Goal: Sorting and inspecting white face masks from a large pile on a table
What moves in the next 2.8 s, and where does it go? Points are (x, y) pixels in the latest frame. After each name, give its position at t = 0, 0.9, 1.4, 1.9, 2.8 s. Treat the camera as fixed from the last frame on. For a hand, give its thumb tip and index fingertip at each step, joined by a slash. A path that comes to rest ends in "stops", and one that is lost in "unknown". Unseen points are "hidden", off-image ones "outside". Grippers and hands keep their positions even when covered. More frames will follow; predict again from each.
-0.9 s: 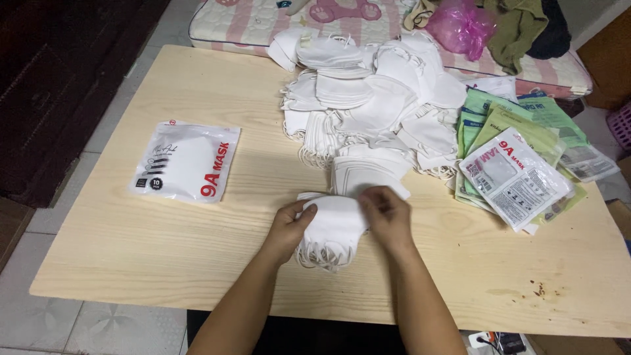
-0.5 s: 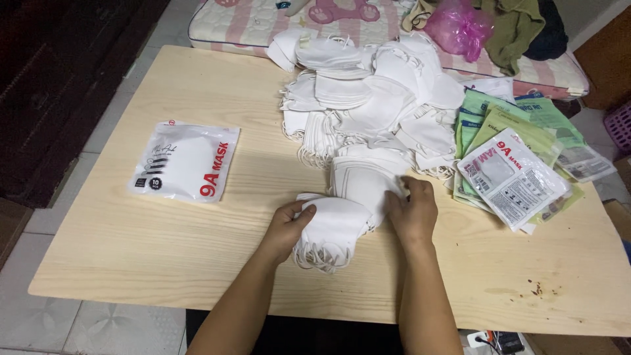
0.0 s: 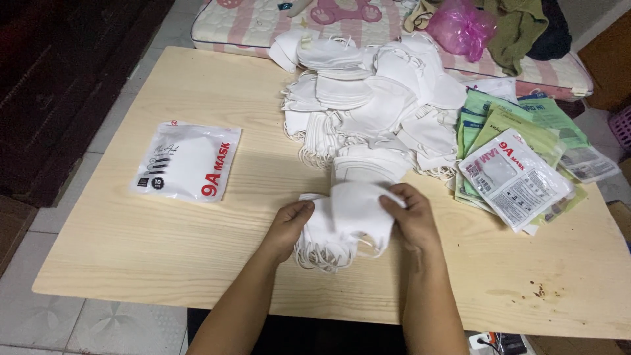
white face mask: (361, 208) (331, 218) (320, 212) hidden hidden
white face mask: hidden (368, 191) (366, 202) (333, 221) (329, 223)
left hand: (312, 203)/(322, 206) (309, 205)/(312, 203) (302, 201)/(313, 192) (311, 204)/(320, 194) (307, 206)/(317, 202)
right hand: (380, 194)/(386, 189) (383, 200)/(399, 182) (391, 193)/(397, 188) (352, 206)/(354, 202) (384, 190)/(389, 181)

